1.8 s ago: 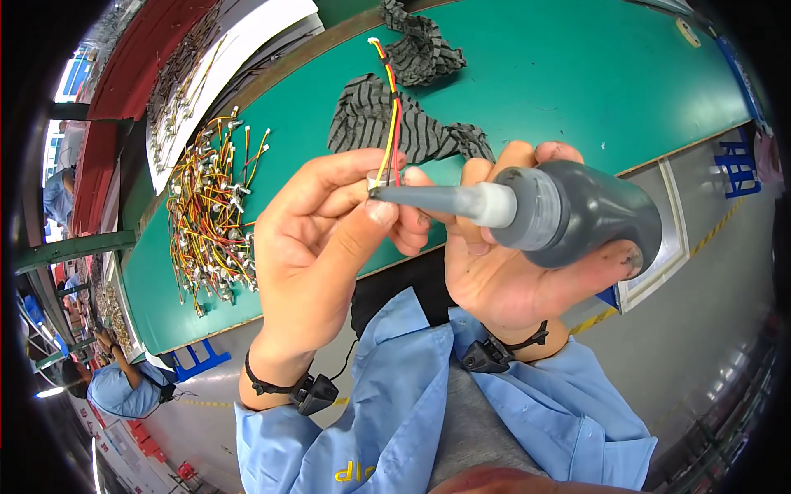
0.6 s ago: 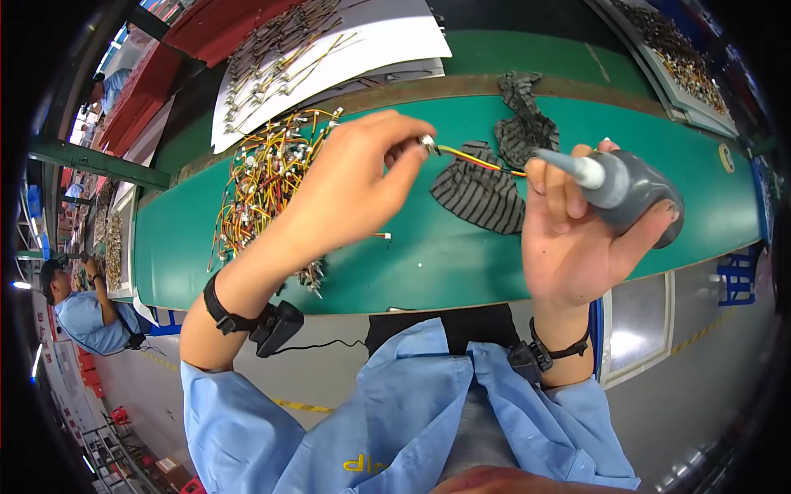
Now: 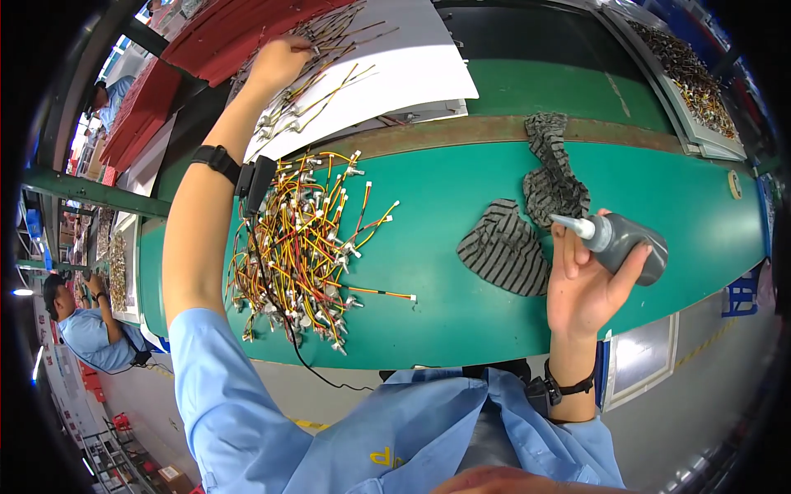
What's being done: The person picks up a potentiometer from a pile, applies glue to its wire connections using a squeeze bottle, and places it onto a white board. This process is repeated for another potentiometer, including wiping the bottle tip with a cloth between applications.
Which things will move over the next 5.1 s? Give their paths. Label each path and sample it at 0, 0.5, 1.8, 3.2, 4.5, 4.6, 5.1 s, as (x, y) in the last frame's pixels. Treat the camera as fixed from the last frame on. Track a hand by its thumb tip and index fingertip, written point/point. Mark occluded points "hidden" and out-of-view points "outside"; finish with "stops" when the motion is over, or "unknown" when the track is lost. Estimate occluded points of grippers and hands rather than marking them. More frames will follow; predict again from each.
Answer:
dark glue squeeze bottle: (622, 246) (631, 286) (579, 252) (525, 295) (533, 310) (533, 318) (513, 307)
potentiometer with colored wires: hidden hidden hidden (455, 355) (465, 356) (466, 358) (462, 378)
gray striped cloth: (504, 251) (504, 251) (527, 323) (478, 261) stops
left hand: (307, 53)/(305, 44) (386, 119)/(388, 95) (535, 315)/(528, 303) (444, 359)/(455, 348) (460, 361)/(465, 340) (461, 361)/(467, 340) (460, 382)/(472, 357)
right hand: (649, 247)/(602, 211) (649, 289)/(622, 250) (601, 237)/(564, 255) (547, 278)/(492, 287) (575, 285)/(505, 299) (573, 291)/(505, 316) (544, 288)/(488, 304)

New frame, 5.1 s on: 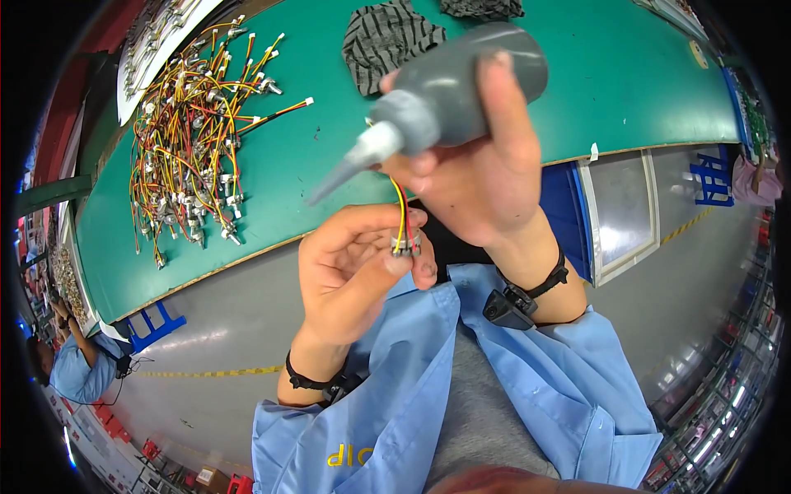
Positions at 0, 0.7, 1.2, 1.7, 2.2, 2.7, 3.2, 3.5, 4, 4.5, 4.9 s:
dark glue squeeze bottle: (457, 91) (623, 267) (628, 271) (629, 270) (630, 268) (629, 260) (629, 262) (629, 261) (629, 259) stops
potentiometer with colored wires: (403, 247) (397, 263) (418, 266) (423, 261) (428, 260) (424, 261) (417, 265) stops
left hand: (402, 255)/(412, 206) (398, 269)/(362, 233) (416, 277)/(378, 240) (415, 267)/(390, 239) (415, 265)/(400, 238) (421, 271)/(398, 229) (421, 278)/(410, 231) (418, 278)/(407, 231) (416, 279)/(405, 234) stops
right hand: (503, 56)/(409, 91) (640, 382)/(618, 190) (655, 369)/(625, 203) (653, 369)/(623, 208) (653, 364)/(624, 206) (653, 351)/(618, 200) (654, 347)/(617, 200) unknown

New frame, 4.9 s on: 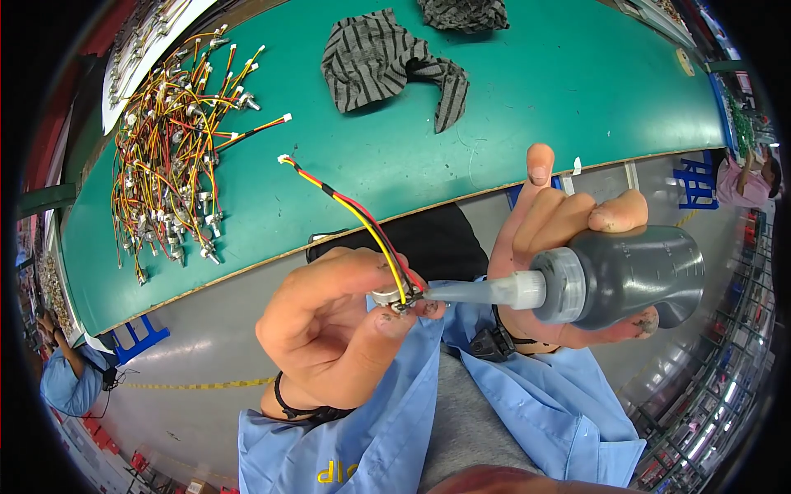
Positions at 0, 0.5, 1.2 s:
left hand: (397, 314)/(384, 263) (391, 316)/(387, 261) (394, 311)/(411, 250)

